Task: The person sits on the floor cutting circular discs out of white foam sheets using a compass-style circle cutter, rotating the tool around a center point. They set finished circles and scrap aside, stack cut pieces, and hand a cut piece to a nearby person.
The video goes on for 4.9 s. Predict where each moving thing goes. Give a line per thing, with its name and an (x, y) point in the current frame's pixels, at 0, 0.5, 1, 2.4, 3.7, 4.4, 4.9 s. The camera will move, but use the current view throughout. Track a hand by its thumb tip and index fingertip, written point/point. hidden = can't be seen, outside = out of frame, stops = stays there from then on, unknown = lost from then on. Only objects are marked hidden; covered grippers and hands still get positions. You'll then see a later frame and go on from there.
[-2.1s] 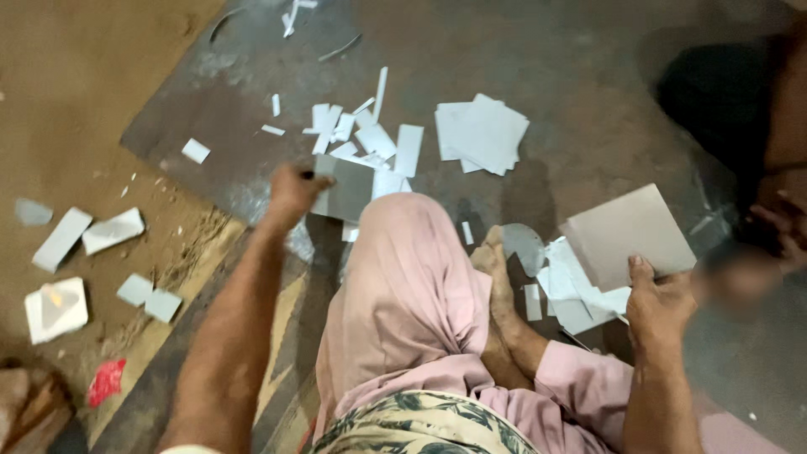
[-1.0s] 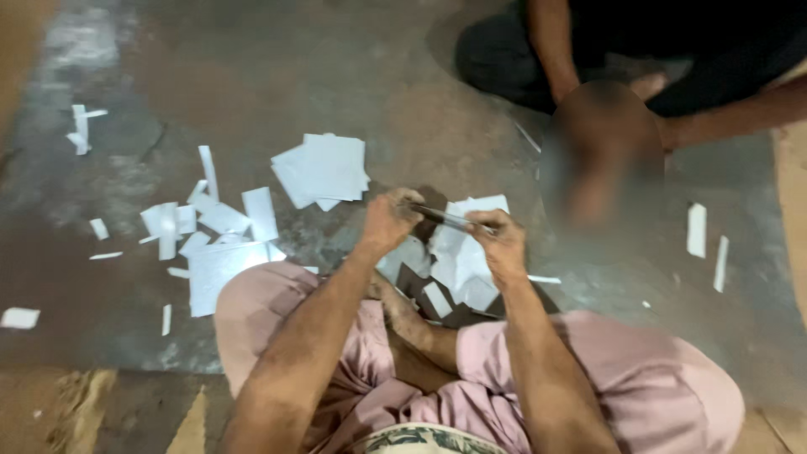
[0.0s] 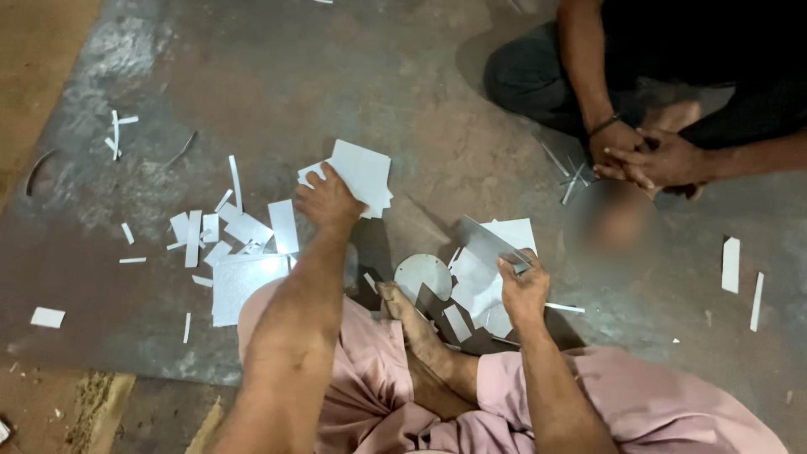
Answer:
stack of square sheets: (494, 245) (493, 234) (499, 235) (487, 227) (346, 152) (216, 96) (168, 228)
white rectangular sheet: (357, 174) (360, 144) (373, 148) (326, 167) hidden hidden hidden
grey-white square sheet: hidden hidden hidden hidden hidden (490, 231) (462, 209)
left hand: (364, 206)/(324, 170) (337, 165)/(338, 158) (345, 172)/(351, 160) (311, 183)/(307, 170) (322, 164)/(318, 134) (200, 109)/(194, 91) (163, 250)/(162, 226)
right hand: (500, 260)/(505, 258) (496, 254)/(506, 243) (500, 256)/(513, 243) (506, 255)/(500, 239) (486, 217)/(450, 229) (511, 253)/(508, 246) (367, 221)/(394, 174)

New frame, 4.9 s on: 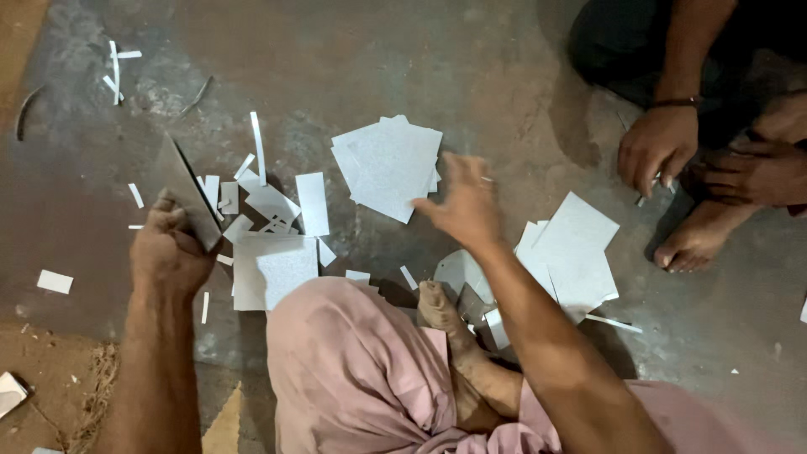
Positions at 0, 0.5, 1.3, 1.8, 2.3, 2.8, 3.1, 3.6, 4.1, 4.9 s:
stack of square sheets: (187, 193) (220, 208) (236, 200) (202, 215) (220, 217) (211, 238) (208, 244) (212, 249) (215, 246) (190, 240)
white square sheet: (397, 169) (412, 161) (502, 157) stops
white square sheet: hidden hidden (401, 162) (546, 107) (546, 157) stops
white square sheet: hidden hidden hidden (404, 157) (403, 157) (435, 128) (484, 121) (523, 141) stops
white square sheet: hidden hidden hidden hidden hidden hidden (403, 156) (413, 156) (424, 136) (536, 154)
left hand: (181, 219)/(179, 189) (210, 222)/(209, 183) (229, 207)/(237, 177) (202, 222)/(209, 187) (216, 221)/(225, 187) (206, 240)/(214, 214) (206, 247)/(214, 218) (211, 248)/(217, 217) (213, 247)/(218, 217) (193, 235)/(206, 233)
right hand: (414, 203)/(451, 151) (443, 155)/(447, 146) (420, 186)/(429, 115) (581, 121)/(575, 115) (426, 182)/(439, 117) (469, 135)/(472, 132) (527, 123)/(526, 110) (435, 174)/(442, 123) (455, 131)/(455, 115) (452, 160)/(472, 134)

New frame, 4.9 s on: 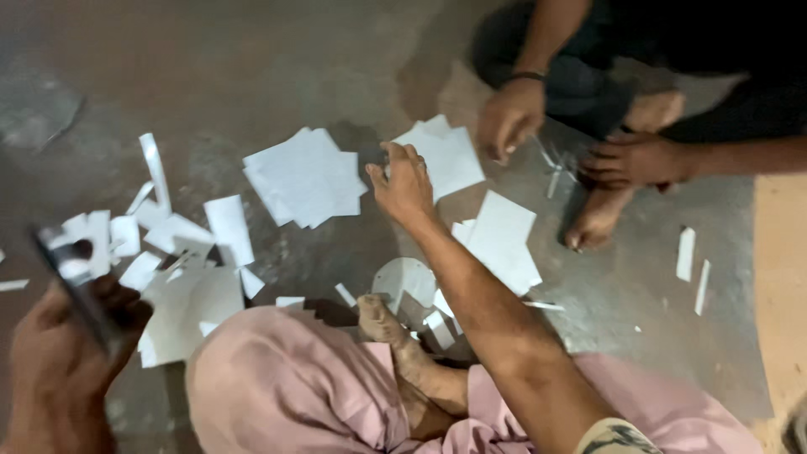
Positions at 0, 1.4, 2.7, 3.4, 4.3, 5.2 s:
stack of square sheets: (73, 290) (447, 250) (454, 284) (458, 297) (264, 140) (265, 171)
white square sheet: (441, 158) (441, 158) (441, 158) (441, 158) (441, 158) (480, 183)
left hand: (77, 283)/(95, 279) (411, 261)/(415, 227) (405, 286)/(399, 259) (415, 298)/(412, 259) (242, 131)/(225, 94) (254, 165)/(241, 149)
right hand: (370, 170)/(387, 143) (499, 236)/(515, 216) (533, 296)/(526, 305) (523, 309)/(556, 263) (476, 198)/(514, 175) (516, 201)/(514, 203)

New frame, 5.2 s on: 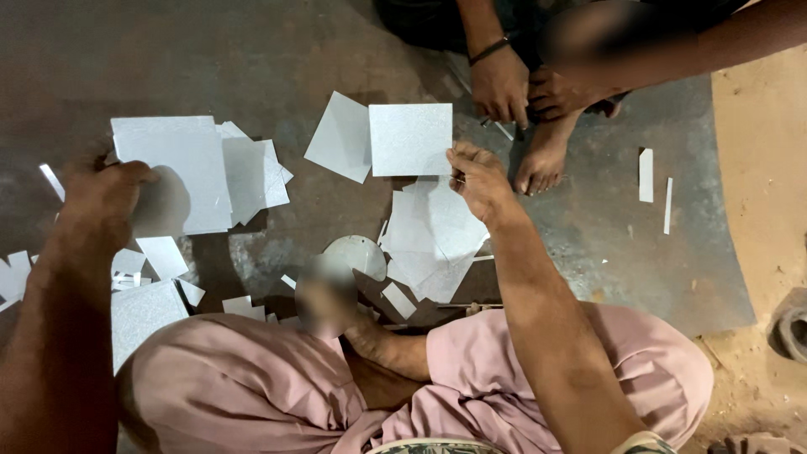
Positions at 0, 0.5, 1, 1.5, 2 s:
stack of square sheets: (170, 174) (149, 141) (221, 183) hidden hidden
white square sheet: (411, 140) (424, 125) (422, 127) (362, 230) (286, 169)
left hand: (152, 170)/(138, 157) (116, 149)/(98, 124) (196, 166)/(204, 145) (306, 241)/(265, 203) (263, 195)/(265, 179)
right hand: (450, 152)/(450, 154) (463, 152)/(463, 152) (460, 153)/(460, 153) (407, 212)/(400, 203) (400, 166)/(406, 97)

